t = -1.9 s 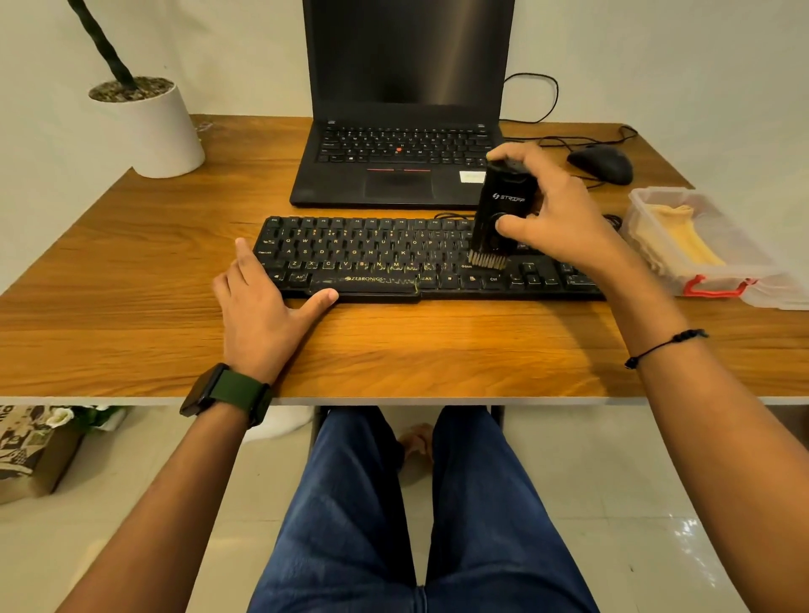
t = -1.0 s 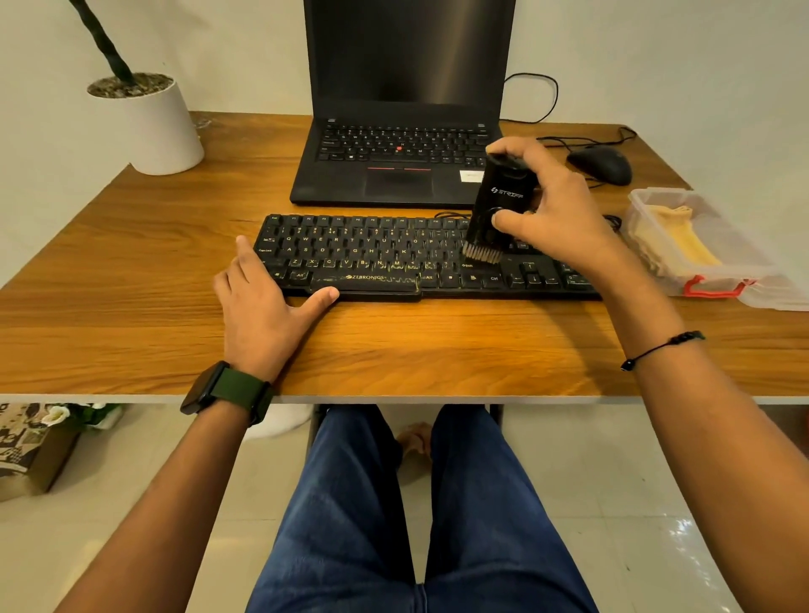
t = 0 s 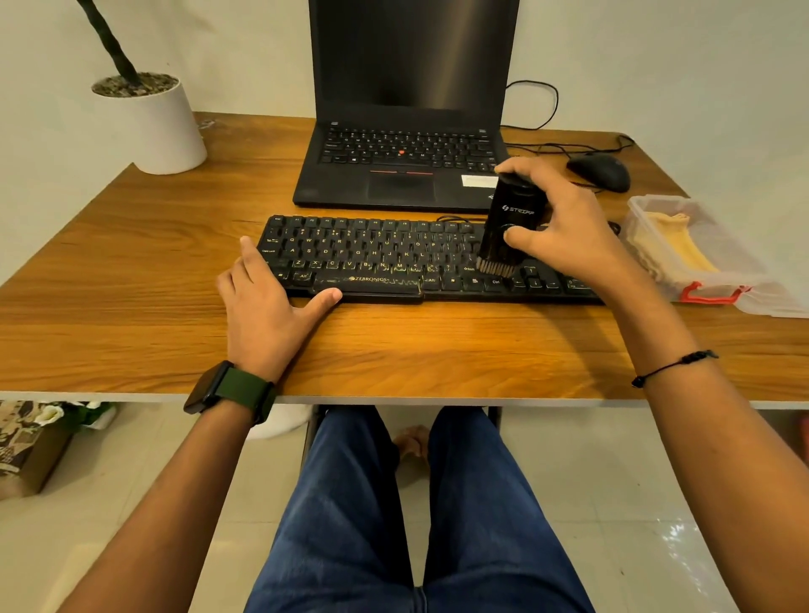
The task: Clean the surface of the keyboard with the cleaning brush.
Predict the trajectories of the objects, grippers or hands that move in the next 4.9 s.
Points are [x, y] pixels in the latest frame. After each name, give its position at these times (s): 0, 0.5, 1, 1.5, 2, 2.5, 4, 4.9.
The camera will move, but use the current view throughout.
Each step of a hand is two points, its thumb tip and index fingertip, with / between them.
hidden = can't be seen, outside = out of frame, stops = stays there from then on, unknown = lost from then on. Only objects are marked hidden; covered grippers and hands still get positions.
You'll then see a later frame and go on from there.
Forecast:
black cleaning brush: [511, 224] [510, 223] [465, 222] [467, 217] [439, 222] [440, 234] [428, 232] [424, 233]
right hand: [504, 232]/[497, 166] [504, 230]/[503, 158] [450, 217]/[468, 149] [449, 203]/[472, 147] [420, 220]/[446, 159] [414, 234]/[444, 175] [403, 211]/[429, 168] [400, 210]/[421, 171]

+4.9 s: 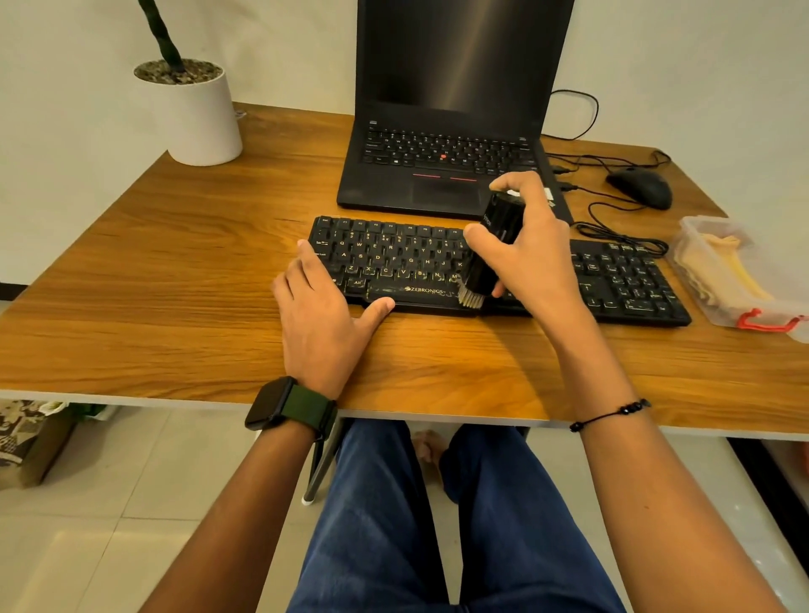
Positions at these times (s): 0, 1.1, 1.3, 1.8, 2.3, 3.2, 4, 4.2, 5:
black cleaning brush: [492, 246] [492, 226] [479, 226] [475, 220] [453, 245] [455, 235] [437, 220] [422, 224] [410, 226]
right hand: [470, 221]/[494, 182] [474, 197]/[505, 157] [454, 203]/[485, 160] [448, 195]/[474, 152] [428, 222]/[445, 180] [436, 203]/[458, 167] [416, 192]/[437, 150] [396, 203]/[417, 160] [384, 207]/[405, 163]

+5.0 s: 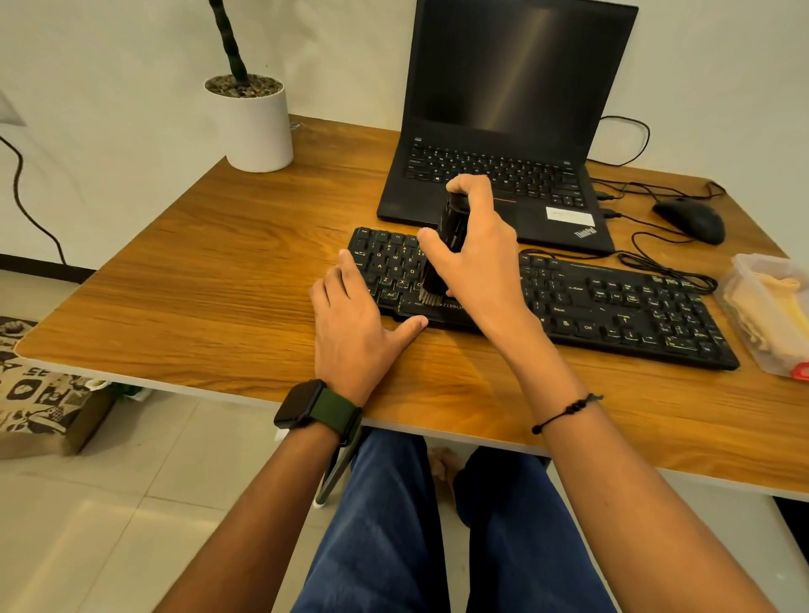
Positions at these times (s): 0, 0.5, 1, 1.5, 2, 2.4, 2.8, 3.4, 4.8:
black cleaning brush: [446, 244] [446, 237] [426, 257] [420, 243] [421, 231] [411, 251] [412, 228] [399, 234] [351, 239]
left hand: [423, 315]/[340, 248] [423, 314]/[338, 247] [422, 316]/[338, 248] [423, 313]/[339, 245] [425, 312]/[337, 243] [419, 315]/[330, 247] [400, 309]/[320, 245] [370, 309]/[313, 247] [349, 307]/[305, 249]
right hand: [423, 224]/[447, 183] [425, 211]/[452, 172] [401, 232]/[425, 195] [395, 223]/[423, 179] [398, 206]/[426, 166] [387, 228]/[411, 187] [390, 202]/[421, 165] [377, 202]/[403, 166] [327, 211]/[351, 174]

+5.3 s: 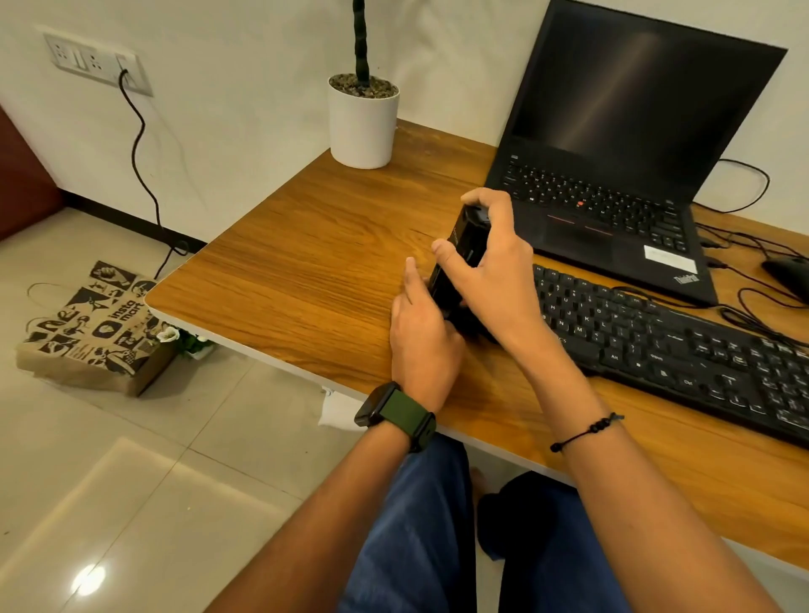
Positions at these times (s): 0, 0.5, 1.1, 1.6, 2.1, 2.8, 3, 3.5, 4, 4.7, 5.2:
black cleaning brush: [458, 259] [508, 240] [531, 259] [624, 305] [785, 345] [727, 282] [729, 293] [767, 355] [740, 283] [717, 275] outside
left hand: [440, 318]/[406, 251] [446, 316]/[413, 249] [458, 312]/[425, 247] [468, 319]/[451, 266] [590, 355]/[579, 300] [711, 403]/[645, 326] [713, 402]/[641, 325] [709, 402]/[646, 325] [736, 415]/[674, 339] [750, 414]/[666, 344] [746, 417]/[669, 343]
right hand: [437, 236]/[465, 195] [488, 217]/[517, 175] [509, 232]/[544, 191] [597, 288]/[637, 238] [786, 315]/outside [706, 268]/[762, 220] [715, 277]/[758, 234] [752, 326]/[788, 280] [730, 265]/[770, 228] [702, 259]/[735, 216] [804, 281]/outside

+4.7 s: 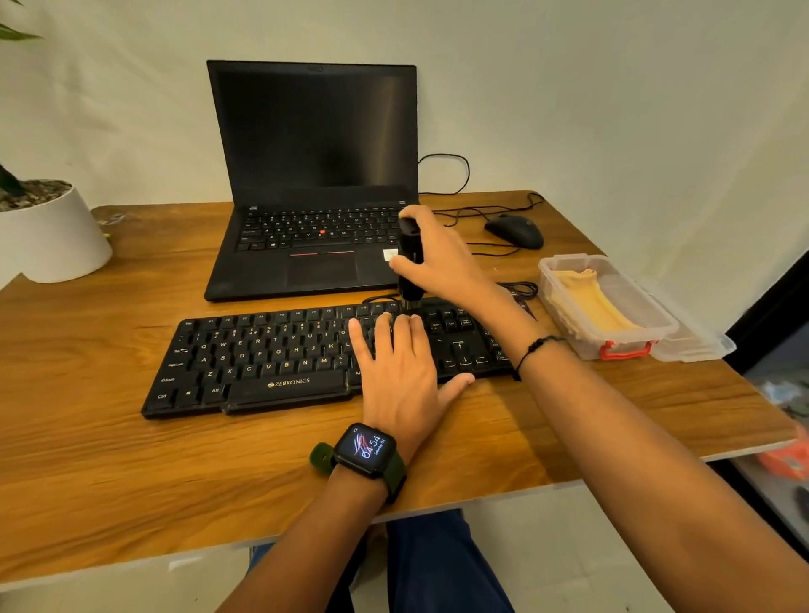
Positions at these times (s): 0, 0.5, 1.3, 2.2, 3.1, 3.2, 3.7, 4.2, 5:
black cleaning brush: [411, 263] [487, 248] [462, 251] [456, 272] [440, 287] [440, 292] [440, 282] [456, 305] [473, 288]
left hand: [469, 370]/[408, 335] [469, 373]/[408, 334] [469, 376]/[407, 327] [473, 366]/[411, 306] [471, 368]/[409, 316] [471, 369]/[407, 316] [472, 367]/[408, 310] [470, 373]/[405, 325] [470, 369]/[409, 314]
right hand: [391, 256]/[400, 211] [469, 244]/[473, 200] [447, 245]/[458, 205] [439, 263]/[448, 223] [420, 277]/[430, 237] [421, 283]/[427, 241] [421, 271]/[432, 231] [433, 287]/[437, 252] [455, 276]/[469, 229]

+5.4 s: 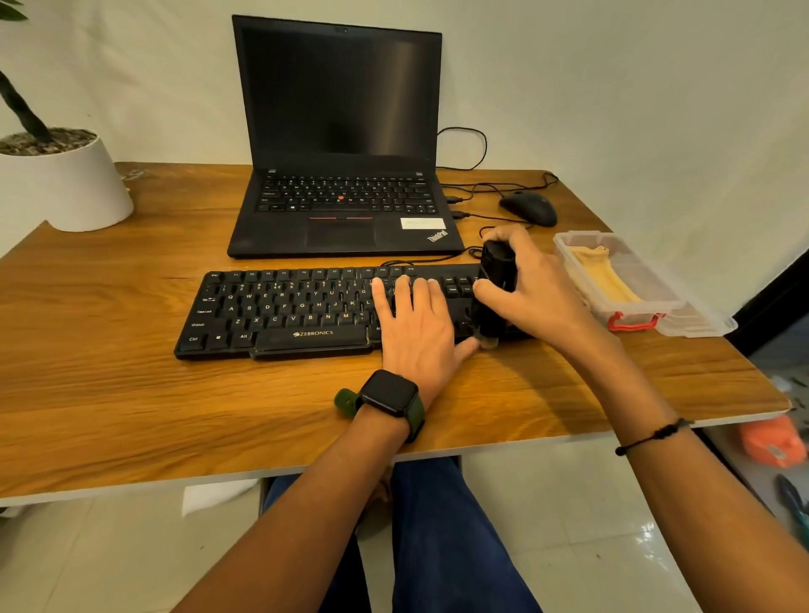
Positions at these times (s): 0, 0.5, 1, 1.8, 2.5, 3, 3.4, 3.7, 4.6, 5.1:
black cleaning brush: [494, 292] [491, 271] [507, 258] [519, 263] [564, 247] [499, 242] [514, 229] [507, 245] [519, 261] [523, 243]
left hand: [478, 329]/[432, 272] [483, 334]/[427, 281] [482, 333]/[429, 277] [483, 331]/[431, 275] [521, 328]/[476, 268] [524, 325]/[466, 274] stops
right hand: [471, 277]/[480, 234] [473, 261]/[483, 219] [494, 240]/[507, 195] [505, 247]/[520, 203] [553, 230]/[579, 188] [484, 227]/[493, 193] [502, 205]/[516, 174] [491, 224]/[501, 194] [506, 240]/[516, 208] [515, 225]/[529, 189]

